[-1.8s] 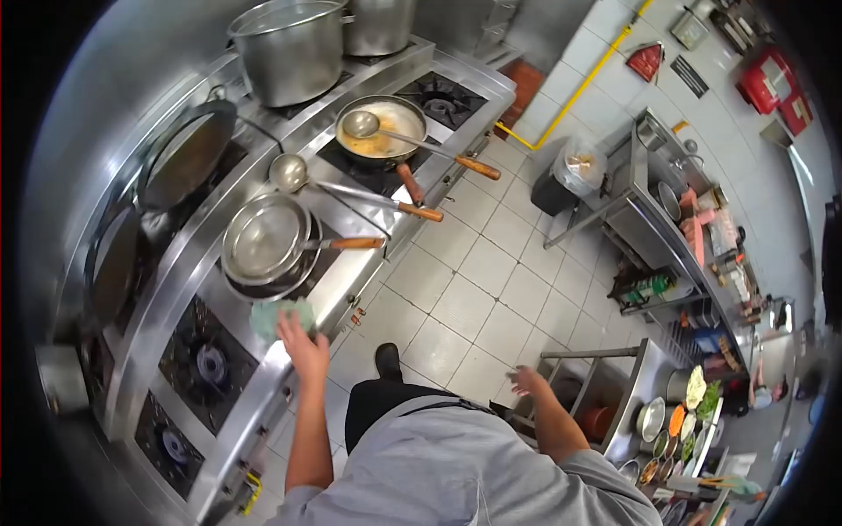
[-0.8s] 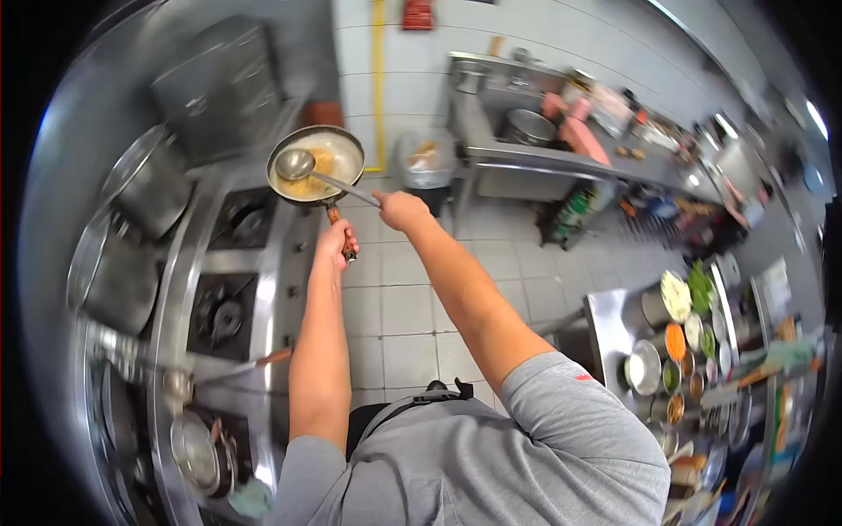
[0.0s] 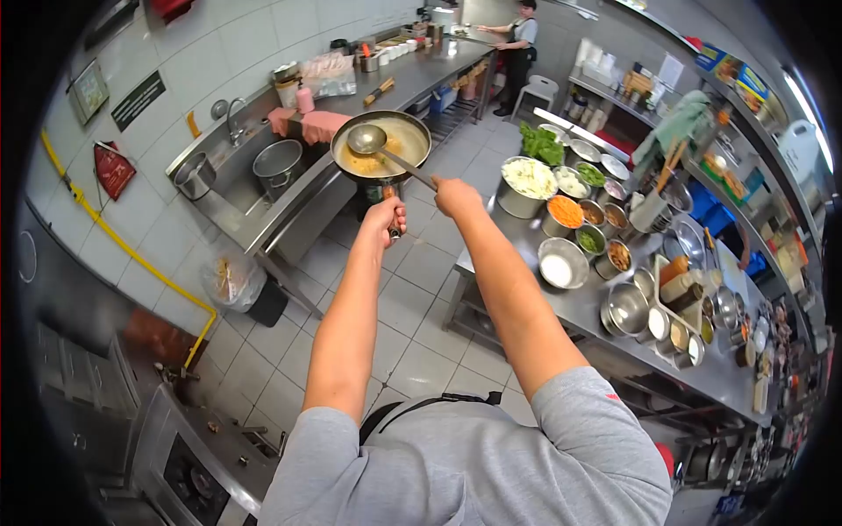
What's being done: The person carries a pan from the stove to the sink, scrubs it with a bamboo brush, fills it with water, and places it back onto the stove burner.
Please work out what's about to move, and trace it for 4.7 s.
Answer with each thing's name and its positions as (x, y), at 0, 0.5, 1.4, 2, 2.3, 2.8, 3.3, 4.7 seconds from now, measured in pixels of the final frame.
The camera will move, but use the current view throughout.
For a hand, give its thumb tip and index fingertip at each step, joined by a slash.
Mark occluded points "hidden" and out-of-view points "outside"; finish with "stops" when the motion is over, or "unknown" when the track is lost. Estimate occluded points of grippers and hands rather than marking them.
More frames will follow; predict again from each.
frying pan with wooden handle: (382, 145) (281, 127) (276, 151) stops
steel ladle with wooden handle: (404, 164) (297, 132) (290, 142) stops
bamboo brush: (379, 92) (379, 92) (379, 92) (379, 92) (379, 92) (379, 92) (379, 92) (318, 124)
left hand: (401, 202)/(398, 207) (296, 160)/(292, 166) (272, 145)/(264, 146) (249, 132)/(248, 136) (245, 161)/(243, 162) (268, 141)/(266, 141) (272, 130)/(269, 138) (307, 148)/(310, 150)
right hand: (443, 191)/(436, 180) (321, 139)/(324, 141) (311, 142)/(309, 141) (313, 139)/(312, 136) (305, 144)/(304, 148) (281, 137)/(284, 136) (289, 124)/(296, 127) (323, 121)/(325, 120)

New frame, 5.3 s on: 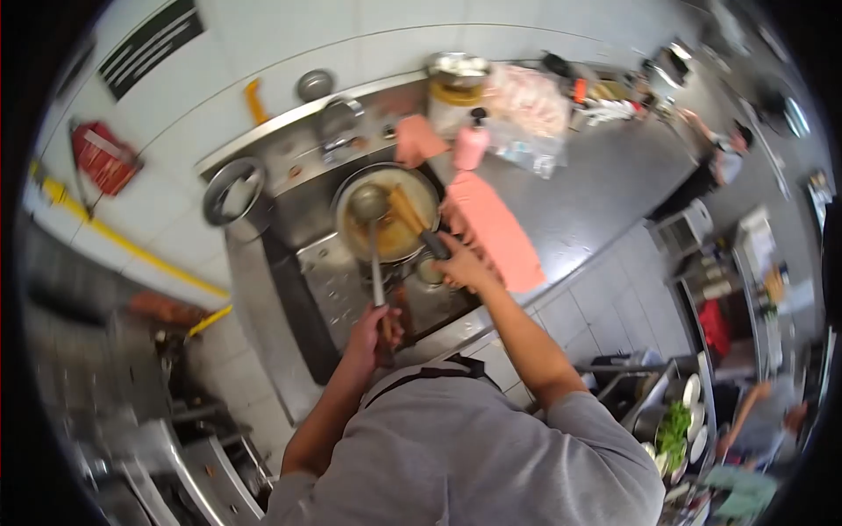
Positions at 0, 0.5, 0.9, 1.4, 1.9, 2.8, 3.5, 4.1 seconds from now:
steel ladle with wooden handle: (376, 270) (372, 277) (364, 266) (372, 261) (364, 262) (356, 254) (362, 251) (363, 261)
bamboo brush: (421, 229) (399, 208) (439, 221) (433, 206) (418, 206) (416, 171) (409, 176) (408, 188)
left hand: (384, 306)/(386, 306) (382, 324)/(379, 322) (364, 332)/(354, 301) (351, 330)/(358, 298) (346, 333)/(347, 300) (338, 321)/(327, 306) (365, 315)/(367, 301) (369, 312)/(377, 299)
right hand: (431, 267)/(438, 239) (417, 233)/(412, 206) (453, 247)/(457, 222) (446, 246)/(443, 213) (444, 236)/(440, 205) (433, 212)/(436, 181) (432, 216)/(431, 182) (425, 222)/(423, 191)

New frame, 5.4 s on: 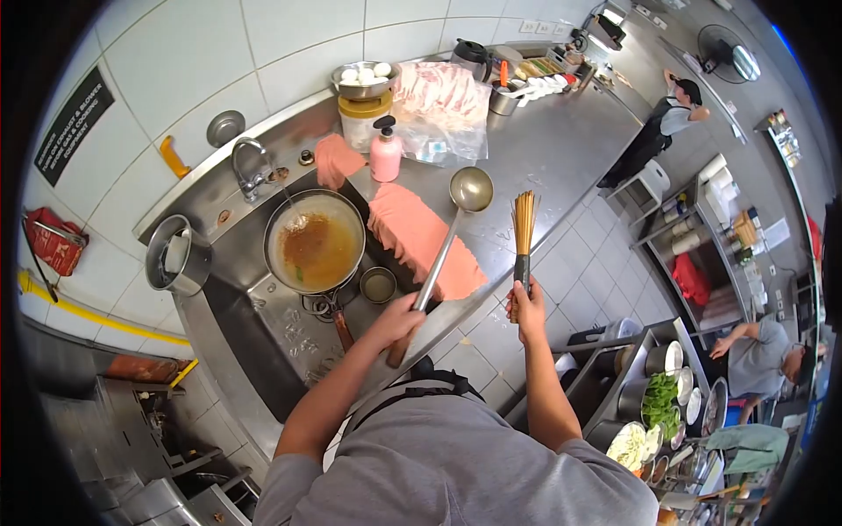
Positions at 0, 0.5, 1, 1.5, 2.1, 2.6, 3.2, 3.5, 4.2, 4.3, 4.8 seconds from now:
steel ladle with wooden handle: (437, 263) (446, 231) stops
bamboo brush: (522, 250) (406, 259) (313, 258) (311, 260) (312, 276) (297, 232) (306, 263) (307, 263) (306, 241) (297, 262) (295, 262)
left hand: (422, 317)/(431, 298) (348, 323)/(333, 313) (350, 329)/(349, 327) (347, 326)/(345, 326) (348, 325)/(346, 327) (345, 326)/(343, 327) (348, 321)/(346, 321) (346, 324)/(344, 326) (345, 328)/(341, 327) stops
right hand: (515, 284)/(518, 276) (436, 294)/(434, 269) (332, 259)/(336, 256) (326, 261)/(325, 253) (320, 277)/(322, 264) (308, 238)/(303, 225) (323, 274)/(318, 263) (321, 263)/(316, 253) (318, 258)/(322, 245) (312, 272)/(317, 262) (309, 274)/(319, 263)

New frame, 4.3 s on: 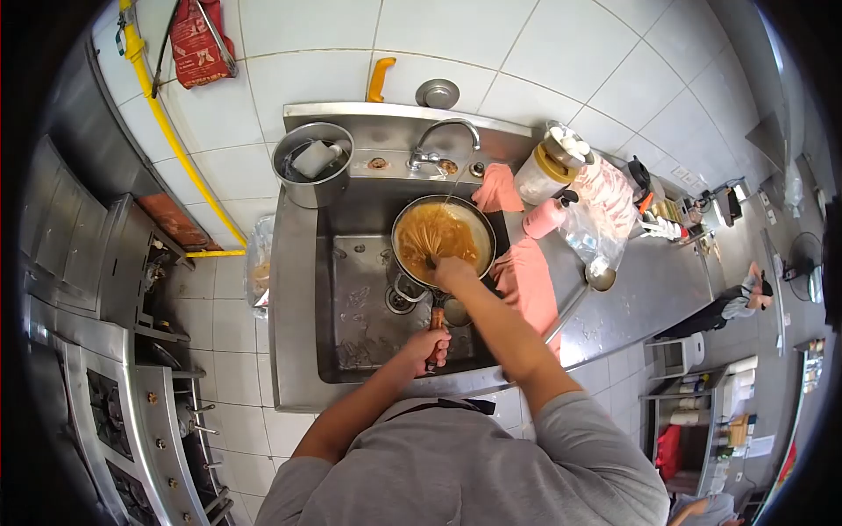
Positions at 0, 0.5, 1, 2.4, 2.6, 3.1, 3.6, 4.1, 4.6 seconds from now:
frying pan with wooden handle: (443, 242) (448, 243) (427, 252) (430, 238) (429, 238) (426, 236) (432, 237) stops
bamboo brush: (430, 252) (432, 252) (500, 266) (432, 268) (452, 246) (422, 257) (455, 274) (451, 278) (492, 236)
left hand: (449, 336)/(444, 333) (442, 337)/(438, 335) (375, 375)/(370, 369) (440, 336)/(434, 333) (439, 334)/(433, 332) (433, 334)/(429, 331) (435, 333)/(431, 331) (439, 335)/(436, 333) (445, 334)/(441, 333)
right hand: (440, 271)/(445, 265) (440, 271)/(450, 267) (527, 293)/(519, 275) (456, 287)/(451, 270) (457, 268)/(454, 256) (435, 279)/(432, 259) (477, 288)/(468, 270) (476, 287)/(468, 270) (501, 255)/(500, 237)

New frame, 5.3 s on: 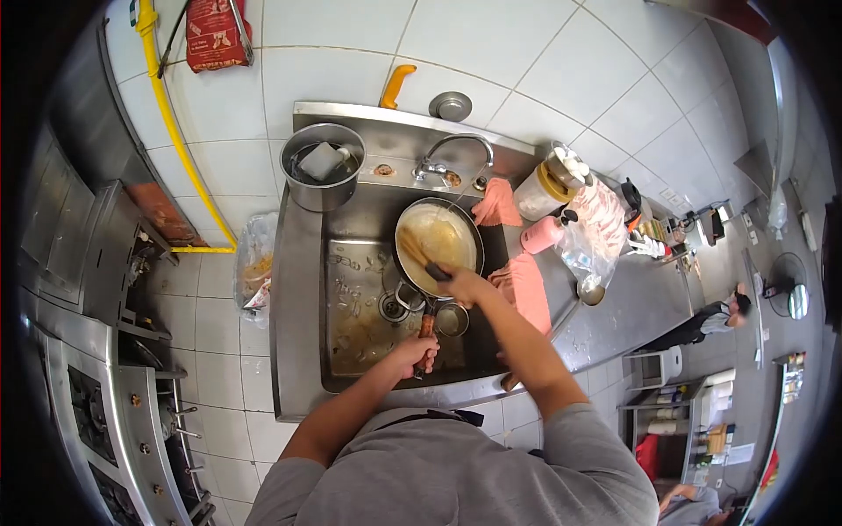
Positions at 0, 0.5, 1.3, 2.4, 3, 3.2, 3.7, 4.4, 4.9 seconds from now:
frying pan with wooden handle: (438, 249) (439, 247) (442, 247) (363, 258) (436, 245) (437, 246) (444, 247) (424, 251) (425, 257)
bamboo brush: (425, 260) (424, 257) (481, 265) (478, 330) (454, 287) (478, 247) (448, 258) (496, 319) (595, 341)
left hand: (439, 345)/(433, 343) (429, 343)/(424, 340) (439, 346)/(434, 342) (335, 389)/(327, 379) (443, 343)/(440, 345) (448, 347)/(443, 348) (438, 343)/(432, 346) (364, 353)/(362, 340) (433, 362)/(430, 361)
right hand: (443, 288)/(442, 267) (438, 287)/(439, 264) (488, 290)/(477, 265) (501, 357)/(488, 328) (476, 307)/(470, 291) (490, 268)/(487, 258) (471, 279)/(462, 264) (514, 358)/(508, 327) (565, 364)/(588, 354)

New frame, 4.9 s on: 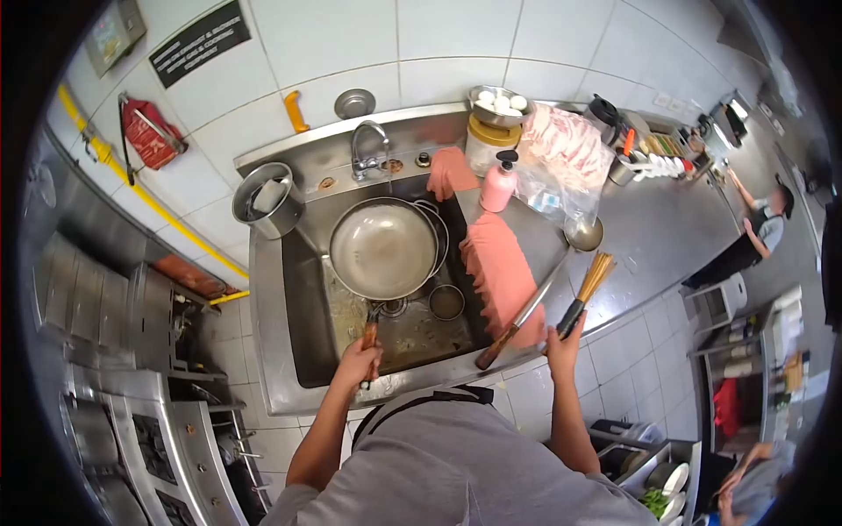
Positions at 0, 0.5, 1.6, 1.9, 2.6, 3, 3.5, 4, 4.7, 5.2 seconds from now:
frying pan with wooden handle: (384, 249) (408, 236) (406, 238) (406, 238) (406, 238) (406, 238) (403, 236) (382, 247) (396, 244) (400, 238)
left hand: (379, 349)/(378, 349) (411, 326)/(405, 319) (407, 150)/(410, 154) (386, 146)/(392, 143) (395, 158)/(394, 162) (388, 195)/(388, 178) (390, 320)/(400, 321) (342, 354)/(337, 354) (372, 338)/(369, 339) (415, 323)/(416, 319)
right hand: (552, 330)/(582, 311) (558, 314)/(577, 291) (401, 163)/(387, 166) (394, 157)/(384, 164) (382, 164)/(388, 156) (374, 159)/(374, 164) (376, 172)/(384, 170) (443, 287)/(445, 287) (496, 316)/(511, 301) (509, 320)/(535, 302)

